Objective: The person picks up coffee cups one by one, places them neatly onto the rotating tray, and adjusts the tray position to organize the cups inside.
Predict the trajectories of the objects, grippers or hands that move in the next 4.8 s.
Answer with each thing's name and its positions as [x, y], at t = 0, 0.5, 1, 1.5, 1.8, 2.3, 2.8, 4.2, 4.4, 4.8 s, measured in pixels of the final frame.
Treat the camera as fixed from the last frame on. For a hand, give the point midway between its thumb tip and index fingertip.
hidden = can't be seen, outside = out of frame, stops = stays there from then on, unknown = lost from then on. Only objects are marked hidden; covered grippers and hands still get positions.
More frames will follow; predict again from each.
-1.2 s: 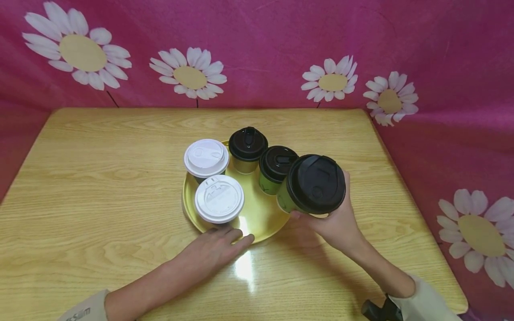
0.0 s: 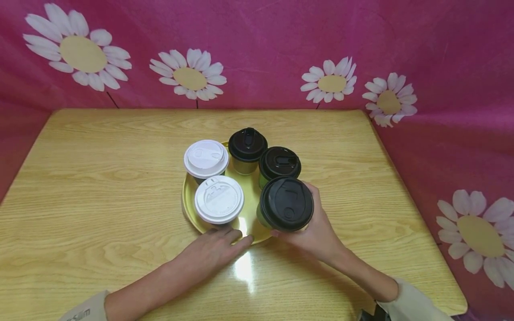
green coffee cup with black lid: [286, 205] [281, 206] [276, 205] [272, 205] [270, 206] stops
right hand: [286, 205] [283, 207] [278, 205] [275, 206] [274, 206] stops

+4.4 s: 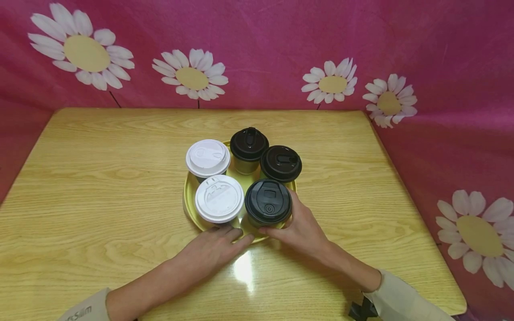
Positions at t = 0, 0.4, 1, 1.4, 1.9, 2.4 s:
left hand: [244, 237] [244, 238] [244, 238] [248, 239] [255, 257] unknown
right hand: [271, 207] [271, 207] [279, 208] [286, 207] [295, 204] unknown

